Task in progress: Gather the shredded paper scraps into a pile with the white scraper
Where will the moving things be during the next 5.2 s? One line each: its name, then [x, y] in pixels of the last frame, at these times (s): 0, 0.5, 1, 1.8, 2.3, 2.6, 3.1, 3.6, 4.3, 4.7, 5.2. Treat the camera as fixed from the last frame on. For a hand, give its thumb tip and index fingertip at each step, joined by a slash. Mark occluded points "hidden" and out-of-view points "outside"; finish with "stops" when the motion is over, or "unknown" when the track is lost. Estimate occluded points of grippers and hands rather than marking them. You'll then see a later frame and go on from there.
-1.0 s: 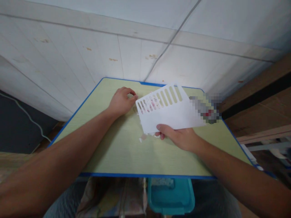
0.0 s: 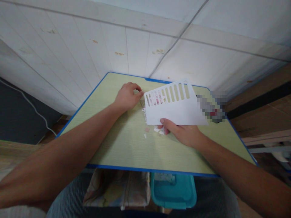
white slotted plastic scraper: [175, 106] [176, 108] [178, 113] [172, 121] [167, 127] [166, 130] [193, 97] [185, 105] [174, 117] [167, 127] [166, 129]
right hand: [159, 120]/[167, 133] [161, 123]/[170, 137] [162, 130]/[169, 139] unknown

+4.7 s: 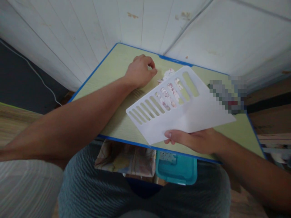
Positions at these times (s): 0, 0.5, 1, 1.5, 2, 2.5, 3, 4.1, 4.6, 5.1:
white slotted plastic scraper: [180, 109] [179, 110] [227, 75] [204, 86] [194, 93] [182, 109] [186, 104] [199, 89] [214, 84] [213, 83]
right hand: [163, 135]/[169, 147] [160, 137]/[171, 150] [193, 99]/[201, 109] [178, 108]/[188, 118] [174, 115]/[182, 123] [178, 135]/[185, 136] [178, 129]/[186, 132] [181, 111]/[189, 119] [181, 103]/[191, 114] [180, 103]/[191, 115]

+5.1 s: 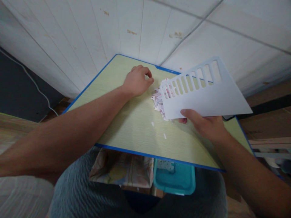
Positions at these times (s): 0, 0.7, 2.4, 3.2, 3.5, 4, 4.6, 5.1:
white slotted plastic scraper: [206, 93] [195, 100] hidden [195, 100] [190, 107] [184, 111] [185, 107] [177, 116]
right hand: [177, 110]/[187, 122] [170, 119]/[179, 130] unknown

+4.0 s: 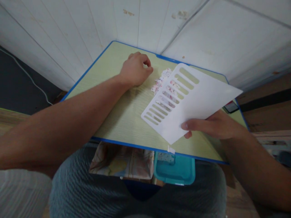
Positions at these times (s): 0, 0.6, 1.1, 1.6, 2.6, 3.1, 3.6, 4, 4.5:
white slotted plastic scraper: [186, 102] [187, 98] [178, 108] [195, 92] [192, 96] [180, 103] [198, 93] [184, 101] [193, 93]
left hand: [149, 69]/[150, 70] [149, 69]/[151, 70] [150, 69]/[151, 70] [150, 69]/[150, 70] [153, 72]/[155, 68] [152, 70]/[152, 70] [154, 72]/[156, 68] [153, 70]/[154, 70] [152, 69]/[153, 70]
right hand: [177, 129]/[186, 133] [175, 124]/[184, 128] [173, 135]/[181, 136] [180, 117]/[186, 121] [178, 117]/[184, 120] [163, 126]/[173, 134] [181, 116]/[188, 118] [174, 122]/[179, 125] [180, 115]/[188, 122]

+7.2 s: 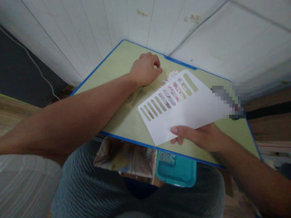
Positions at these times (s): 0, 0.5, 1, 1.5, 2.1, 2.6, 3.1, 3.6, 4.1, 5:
white slotted plastic scraper: [183, 109] [182, 109] [245, 74] [222, 84] [220, 86] [199, 99] [204, 94] [190, 106] [198, 99] [204, 91]
right hand: [166, 132]/[180, 143] [167, 133]/[178, 143] [206, 89]/[208, 101] [192, 103]/[200, 110] [191, 104]/[197, 113] [179, 118]/[187, 124] [184, 116]/[190, 122] [181, 129]/[186, 130] [184, 123]/[190, 124] [179, 115]/[188, 124]

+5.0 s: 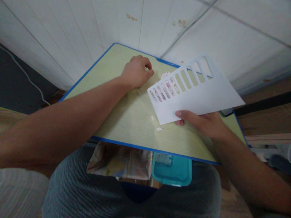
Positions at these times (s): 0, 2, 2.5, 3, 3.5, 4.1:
white slotted plastic scraper: [194, 92] hidden [199, 90] [186, 98] [176, 109] [201, 91]

